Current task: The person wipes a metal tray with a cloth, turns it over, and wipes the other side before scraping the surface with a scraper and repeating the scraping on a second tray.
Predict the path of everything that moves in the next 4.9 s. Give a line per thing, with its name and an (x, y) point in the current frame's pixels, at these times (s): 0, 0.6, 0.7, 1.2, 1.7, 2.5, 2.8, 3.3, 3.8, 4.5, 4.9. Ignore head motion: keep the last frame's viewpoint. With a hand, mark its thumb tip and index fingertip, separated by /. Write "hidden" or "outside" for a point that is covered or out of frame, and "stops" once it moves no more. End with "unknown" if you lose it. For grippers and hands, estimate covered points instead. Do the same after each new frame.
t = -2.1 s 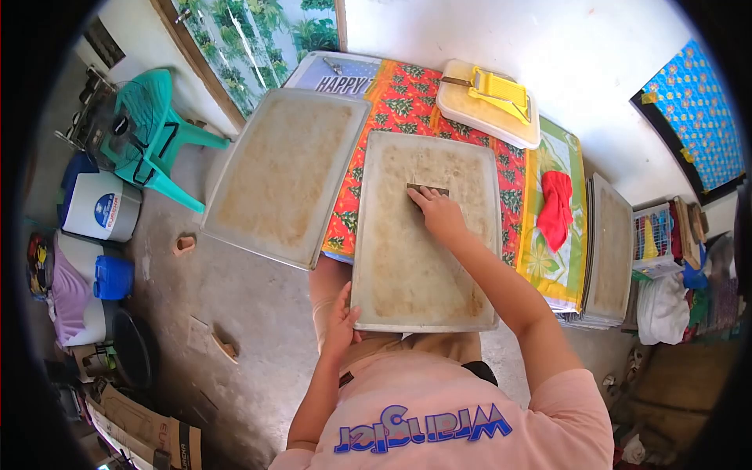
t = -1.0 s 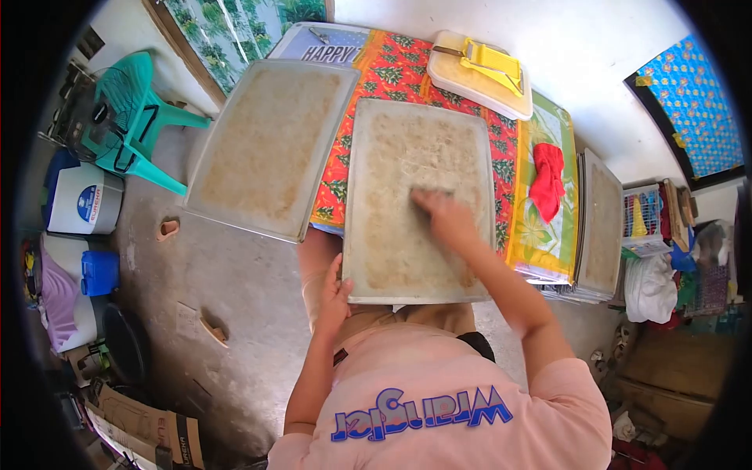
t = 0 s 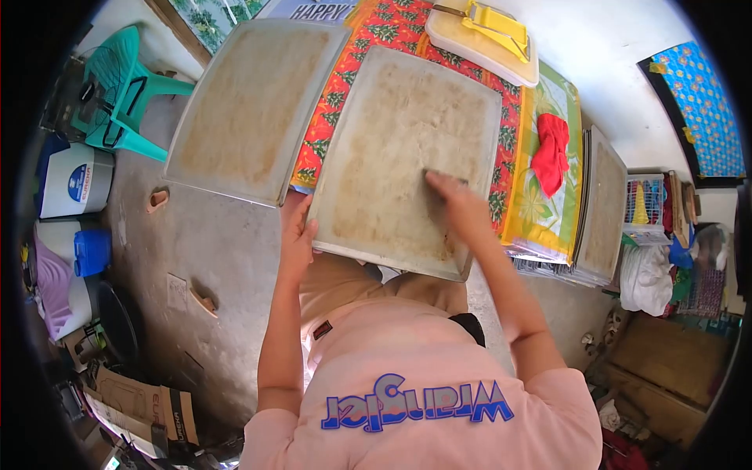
dark flat rectangular scraper: (444, 184) (435, 184) (436, 184) (427, 190) (404, 200) (357, 206) (351, 204) (352, 210) (363, 217) (394, 143) (383, 129)
right hand: (444, 201)/(434, 176) (430, 190)/(434, 144) (432, 188)/(435, 149) (424, 197)/(422, 176) (400, 211)/(397, 189) (358, 213)/(351, 191) (350, 217)/(340, 195) (352, 228)/(340, 208) (363, 235)/(352, 216) (383, 149)/(389, 126) (372, 134)/(376, 112)

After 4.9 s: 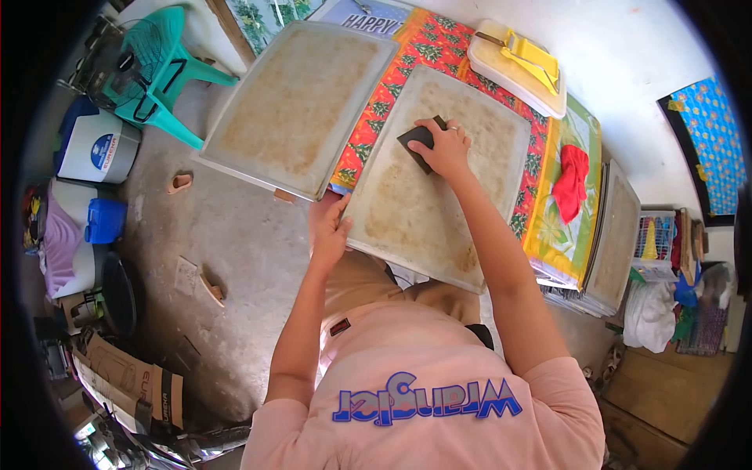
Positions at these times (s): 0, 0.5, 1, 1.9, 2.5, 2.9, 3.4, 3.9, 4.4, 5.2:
dark flat rectangular scraper: (423, 142) (409, 191) (459, 196) (467, 223) (472, 218) (465, 261) (450, 265) (443, 255) stops
left hand: (351, 219)/(347, 194) (351, 218)/(347, 194) (351, 221)/(349, 195) (350, 219)/(347, 193) (347, 196)/(332, 182) (353, 199)/(339, 181) stops
right hand: (413, 145)/(419, 126) (405, 208)/(402, 184) (450, 205)/(454, 182) (460, 233)/(463, 210) (475, 225)/(486, 200) (463, 280)/(456, 262) (449, 281)/(442, 259) (444, 274)/(435, 252) stops

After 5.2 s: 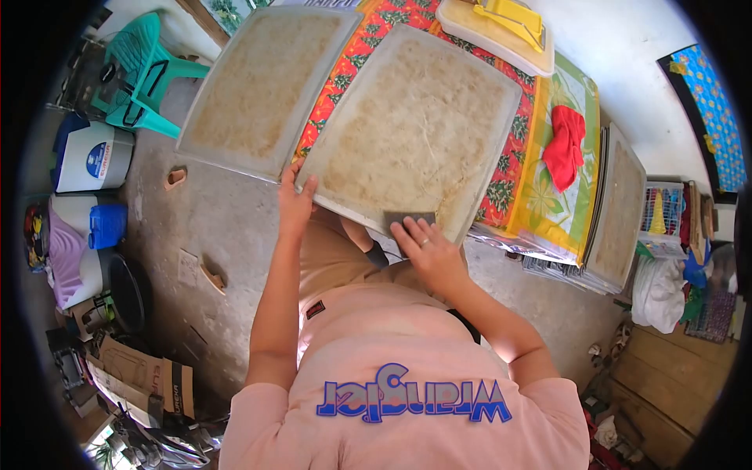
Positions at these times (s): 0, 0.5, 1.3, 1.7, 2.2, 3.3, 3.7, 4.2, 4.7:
dark flat rectangular scraper: (409, 227) (411, 224) (410, 229) (408, 234) (471, 157) (469, 151) (437, 182) (461, 164) (430, 186)
right hand: (413, 249)/(399, 224) (415, 245)/(400, 221) (414, 251)/(400, 227) (414, 252)/(397, 231) (475, 149)/(483, 120) (454, 150)/(469, 128) (422, 185)/(435, 160) (440, 168)/(458, 147) (418, 196)/(426, 169)

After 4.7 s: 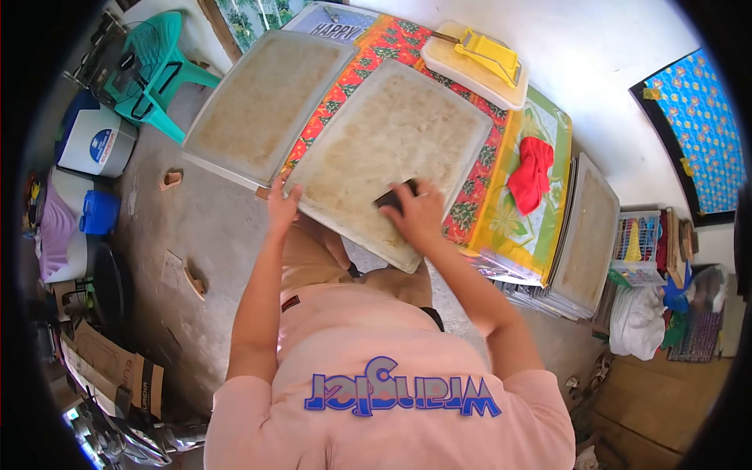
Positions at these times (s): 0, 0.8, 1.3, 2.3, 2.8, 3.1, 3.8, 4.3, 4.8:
stained metal baking tray: (389, 160) (398, 153) (399, 152) (395, 154) (398, 150) (395, 157) (397, 157) (401, 149) (403, 154)
dark flat rectangular scraper: (397, 201) (445, 153) (428, 166) (421, 169) (422, 172) (422, 172) (441, 141) (461, 152) (459, 156)
left hand: (300, 188)/(290, 173) (295, 186)/(282, 177) (299, 182)/(282, 175) (300, 182)/(278, 179) (302, 178)/(276, 181) (304, 174)/(276, 177) (305, 174)/(276, 175) (301, 176)/(276, 177) (298, 183)/(270, 186)
right hand: (386, 210)/(394, 186) (432, 158)/(446, 134) (420, 176)/(428, 146) (415, 182)/(417, 149) (413, 187)/(417, 155) (415, 186)/(417, 154) (436, 153)/(437, 125) (453, 161)/(459, 131) (452, 165)/(458, 137)

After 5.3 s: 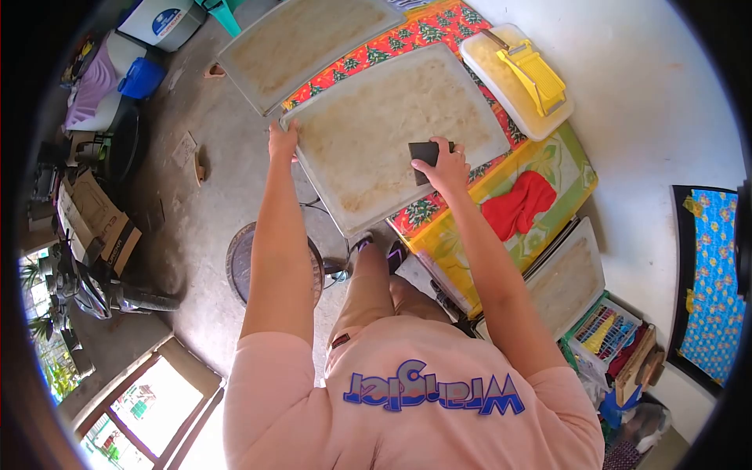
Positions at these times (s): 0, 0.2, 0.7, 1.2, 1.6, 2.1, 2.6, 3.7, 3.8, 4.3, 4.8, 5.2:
stained metal baking tray: (392, 135) (393, 134) (395, 133) (395, 135) (393, 134) (391, 133) (382, 140) (367, 132) (364, 129) (375, 124) (390, 125) (393, 113)
dark flat rectangular scraper: (428, 160) (426, 160) (424, 158) (425, 159) (414, 166) (376, 170) (378, 167) (384, 168) (385, 168) (393, 165) (384, 159) (440, 137)
left hand: (298, 120)/(272, 120) (299, 119)/(274, 120) (297, 119)/(274, 122) (297, 118)/(270, 122) (298, 119)/(272, 121) (299, 119)/(273, 122) (315, 158)/(311, 135) (291, 172)/(306, 147) (285, 169)/(303, 149) (280, 164)/(306, 148) (282, 158)/(290, 150) (300, 139)/(300, 148)
right hand: (415, 164)/(435, 140) (413, 165)/(434, 141) (413, 164)/(434, 140) (413, 164)/(433, 140) (400, 172)/(420, 146) (370, 179)/(387, 152) (366, 172)/(388, 148) (370, 164)/(403, 151) (370, 165)/(404, 154) (377, 158)/(411, 153) (372, 152)/(406, 152) (429, 132)/(461, 132)

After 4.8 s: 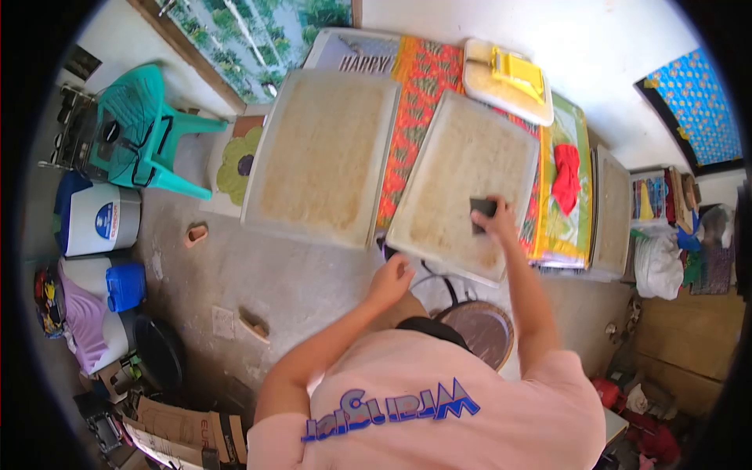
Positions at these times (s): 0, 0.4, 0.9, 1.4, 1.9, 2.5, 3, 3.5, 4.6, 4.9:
stained metal baking tray: (465, 186) (466, 176) (463, 183) (474, 196) (476, 200) (470, 195) (470, 197) (474, 200) (466, 203) (467, 204)
dark flat rectangular scraper: (483, 214) (503, 170) (512, 167) (490, 214) (494, 222) (492, 216) (502, 213) (505, 206) (501, 214) (500, 211)
left hand: (413, 271)/(407, 260) (421, 246)/(420, 253) (414, 247)/(411, 245) (419, 246)/(405, 240) (452, 251)/(439, 242) (452, 263)/(448, 254) (464, 260)/(460, 249) (465, 261)/(464, 251) stops
right hand: (472, 216)/(491, 198) (494, 172)/(513, 156) (502, 166)/(520, 156) (485, 223)/(491, 194) (488, 231)/(494, 203) (484, 223)/(493, 197) (496, 223)/(500, 198) (498, 216)/(502, 203) (494, 224)/(499, 208) (493, 223)/(498, 205)

